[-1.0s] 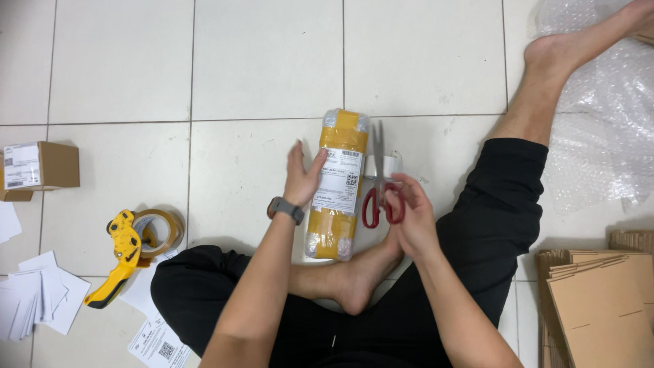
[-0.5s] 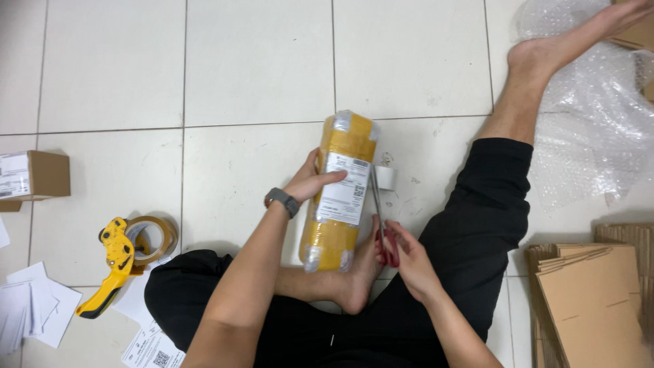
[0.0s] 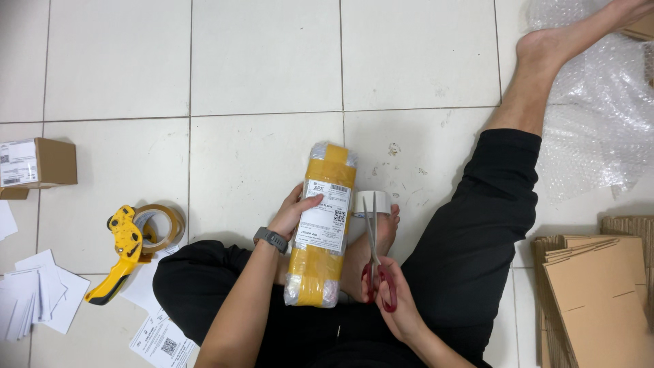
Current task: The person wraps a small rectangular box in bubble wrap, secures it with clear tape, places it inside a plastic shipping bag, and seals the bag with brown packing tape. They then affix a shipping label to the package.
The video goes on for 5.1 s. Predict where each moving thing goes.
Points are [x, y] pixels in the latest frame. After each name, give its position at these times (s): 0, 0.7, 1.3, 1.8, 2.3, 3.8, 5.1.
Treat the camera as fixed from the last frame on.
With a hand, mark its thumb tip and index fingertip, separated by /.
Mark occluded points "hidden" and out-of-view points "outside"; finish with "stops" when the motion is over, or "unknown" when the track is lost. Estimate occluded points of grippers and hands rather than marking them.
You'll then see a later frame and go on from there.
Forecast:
yellow-taped package with shipping label: [321, 225] [319, 166] [315, 157] [315, 157] [326, 193] [315, 158] [319, 147]
red-handled scissors: [374, 260] [415, 172] [412, 164] stops
roll of clear tape: [372, 202] [372, 202] [372, 182] [355, 168] [371, 195] hidden [368, 176]
left hand: [319, 196]/[309, 183] [315, 149]/[294, 128] [359, 172]/[349, 162] [286, 148]/[283, 155] [328, 184]/[300, 165] [314, 158]/[295, 136] [344, 185]/[342, 183]
right hand: [382, 279]/[372, 261] [409, 191]/[412, 181] [369, 194]/[372, 184] [350, 157]/[365, 168] [403, 181]/[406, 173] [368, 166]/[368, 147] [363, 200]/[372, 192]

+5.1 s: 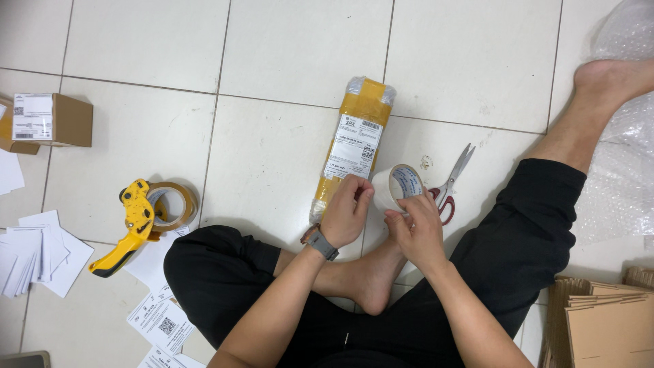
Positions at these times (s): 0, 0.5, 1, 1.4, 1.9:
yellow-taped package with shipping label: [354, 148] [354, 148] [354, 148] [353, 199] [333, 200]
red-handled scissors: [450, 185] [450, 185] [450, 185] [451, 188] [379, 286]
roll of clear tape: [399, 187] [396, 193] [385, 185] [394, 217] [394, 217]
left hand: [371, 192]/[369, 189] [340, 171]/[340, 174] [326, 163]/[327, 164] [350, 208]/[337, 194] [328, 205]/[327, 197]
right hand: [389, 211]/[398, 204] [397, 199]/[409, 198] [389, 171]/[392, 188] [428, 207]/[444, 197] [385, 300]/[375, 287]

